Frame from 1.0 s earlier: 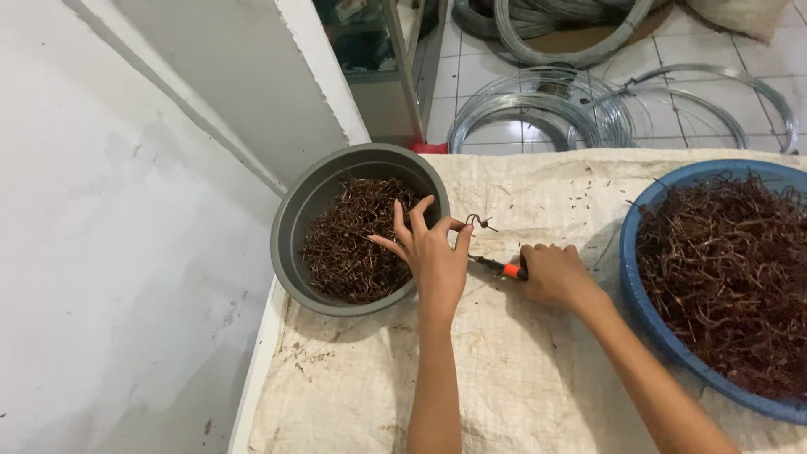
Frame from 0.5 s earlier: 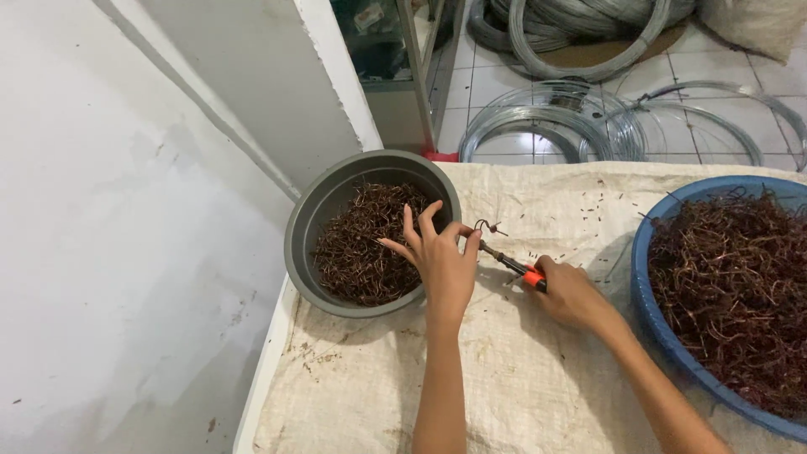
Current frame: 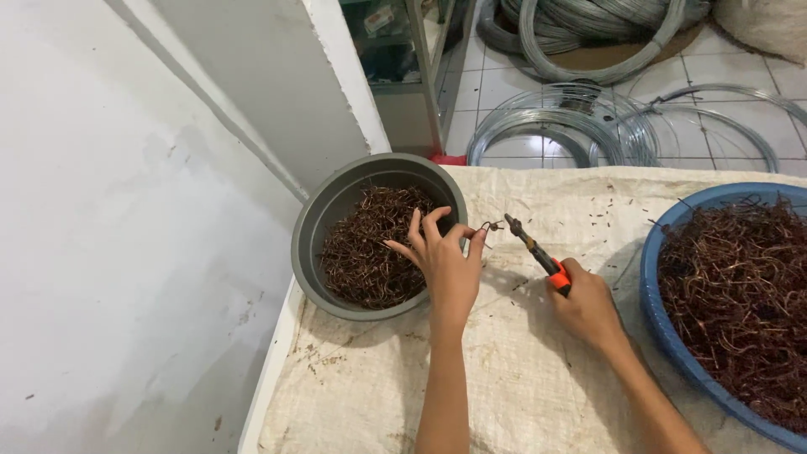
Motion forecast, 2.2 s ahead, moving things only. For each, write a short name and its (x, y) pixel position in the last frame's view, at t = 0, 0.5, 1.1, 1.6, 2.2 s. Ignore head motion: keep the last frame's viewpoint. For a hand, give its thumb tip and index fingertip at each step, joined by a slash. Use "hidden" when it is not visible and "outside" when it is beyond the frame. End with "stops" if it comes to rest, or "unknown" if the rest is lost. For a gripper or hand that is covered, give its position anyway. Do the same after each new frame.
right hand: (552, 291)/(556, 276) (540, 298)/(545, 291) (542, 298)/(543, 296) (537, 302)/(540, 302) (542, 295)/(554, 308)

